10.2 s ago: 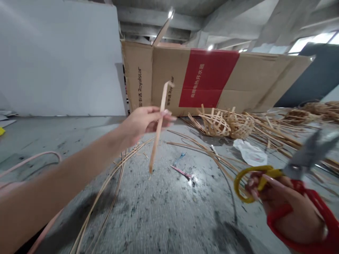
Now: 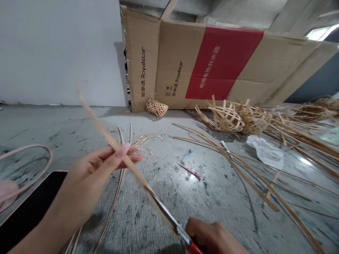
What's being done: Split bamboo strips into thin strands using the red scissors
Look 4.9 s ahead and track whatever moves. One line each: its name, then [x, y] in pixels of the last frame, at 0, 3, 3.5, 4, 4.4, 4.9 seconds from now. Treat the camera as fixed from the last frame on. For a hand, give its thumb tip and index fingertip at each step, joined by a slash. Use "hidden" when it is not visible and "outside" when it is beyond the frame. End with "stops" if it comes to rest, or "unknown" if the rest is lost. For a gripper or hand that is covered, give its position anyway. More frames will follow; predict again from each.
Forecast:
long flat bamboo strip: [124, 157] [73, 150] [82, 143] [81, 143] [84, 143] [89, 145]
left hand: [127, 144]/[132, 148] [110, 146]/[90, 180] [125, 147]/[106, 176] stops

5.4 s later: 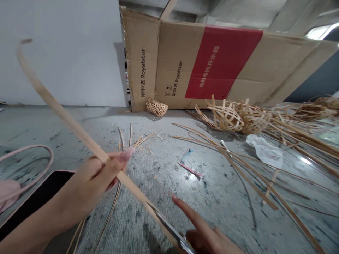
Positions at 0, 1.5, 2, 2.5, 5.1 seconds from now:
long flat bamboo strip: [98, 151] [106, 153] [108, 155] [120, 164] [128, 166]
left hand: [132, 153]/[110, 181] [136, 157]/[119, 183] [136, 156]/[119, 181] [110, 134]/[96, 160] [128, 148]/[113, 178]

